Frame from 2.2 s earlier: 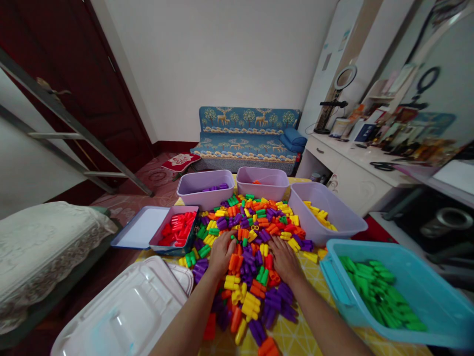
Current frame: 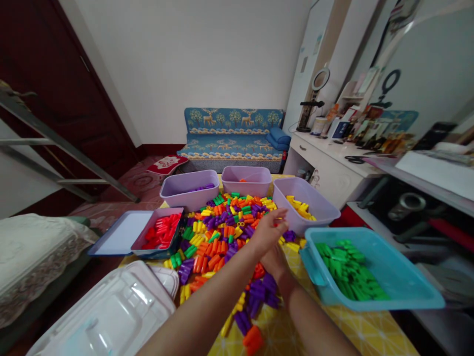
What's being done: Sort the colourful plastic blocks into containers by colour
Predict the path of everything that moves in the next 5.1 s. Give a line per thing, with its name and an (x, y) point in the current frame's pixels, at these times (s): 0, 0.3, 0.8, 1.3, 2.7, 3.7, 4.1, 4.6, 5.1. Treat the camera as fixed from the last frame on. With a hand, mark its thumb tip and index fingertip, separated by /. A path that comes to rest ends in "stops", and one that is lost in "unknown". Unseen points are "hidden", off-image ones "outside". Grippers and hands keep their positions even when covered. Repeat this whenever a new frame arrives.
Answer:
yellow plastic block: hidden hidden (200, 232) hidden (266, 201) hidden hidden hidden hidden
left hand: (288, 224)/(288, 210) (199, 232)/(201, 220) (198, 235)/(206, 227) (207, 225)/(215, 215) (272, 204)/(270, 199) (207, 240)/(213, 227) (213, 238)/(215, 228) (211, 230)/(208, 232) (202, 202)/(200, 205)

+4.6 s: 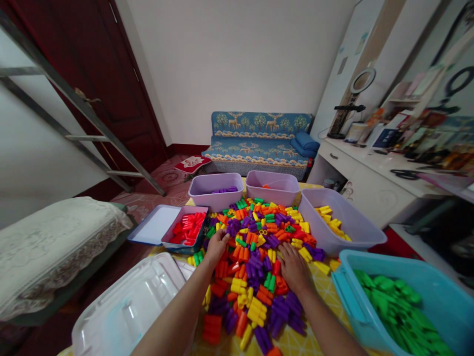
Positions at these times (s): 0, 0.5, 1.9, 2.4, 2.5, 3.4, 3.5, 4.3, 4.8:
left hand: (232, 234)/(230, 236) (226, 205)/(224, 207) (239, 229)/(235, 224) (233, 227)/(230, 227) (232, 228)/(229, 227) (236, 231)/(235, 229) (238, 232)/(237, 230) (227, 206)/(228, 199) (225, 235)/(225, 222)

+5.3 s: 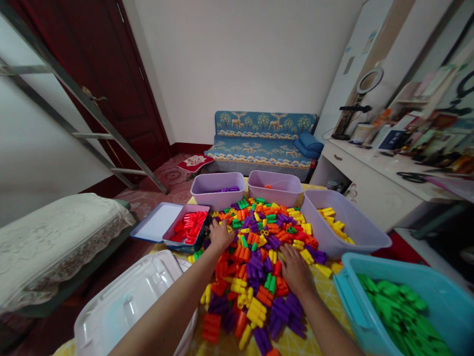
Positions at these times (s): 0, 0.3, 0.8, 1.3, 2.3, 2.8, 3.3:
left hand: (233, 231)/(226, 221) (233, 230)/(225, 220) (233, 221)/(238, 218) (226, 219)/(224, 213) (214, 258)/(230, 235) (208, 283)/(223, 248) (212, 275)/(223, 243)

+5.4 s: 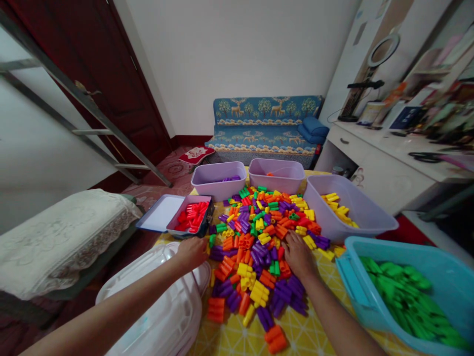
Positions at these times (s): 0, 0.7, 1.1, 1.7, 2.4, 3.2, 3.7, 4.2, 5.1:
pile of mixed colourful plastic blocks: hidden (265, 246) (265, 247) (264, 246) (265, 243) (265, 242) (264, 243) (264, 231) (263, 221)
right hand: (285, 242)/(282, 236) (285, 242)/(282, 236) (285, 242)/(282, 236) (285, 242)/(283, 236) (286, 242)/(283, 235) (287, 243)/(282, 235) (288, 266)/(289, 248) (270, 298)/(276, 268) (257, 248)/(249, 241)

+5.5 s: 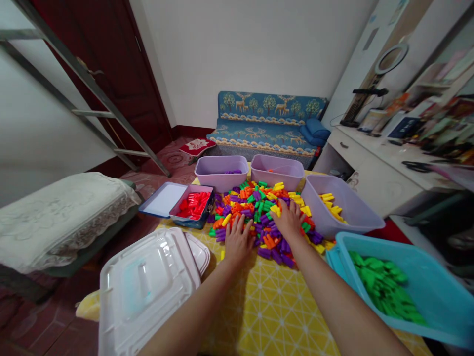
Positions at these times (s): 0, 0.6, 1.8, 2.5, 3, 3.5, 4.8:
right hand: (274, 210)/(281, 200) (271, 233)/(277, 220) (277, 234)/(281, 220) stops

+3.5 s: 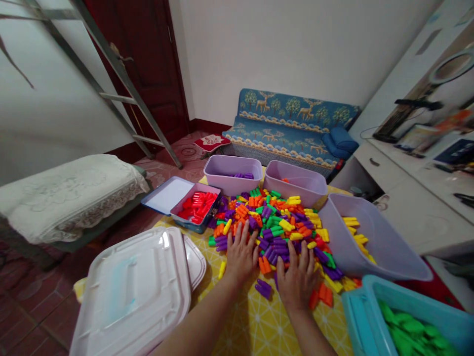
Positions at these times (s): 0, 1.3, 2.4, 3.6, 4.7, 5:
right hand: (283, 257)/(291, 242) (285, 256)/(291, 241) (285, 256)/(291, 241) (285, 256)/(291, 240) (282, 250)/(285, 238) (278, 244)/(273, 229)

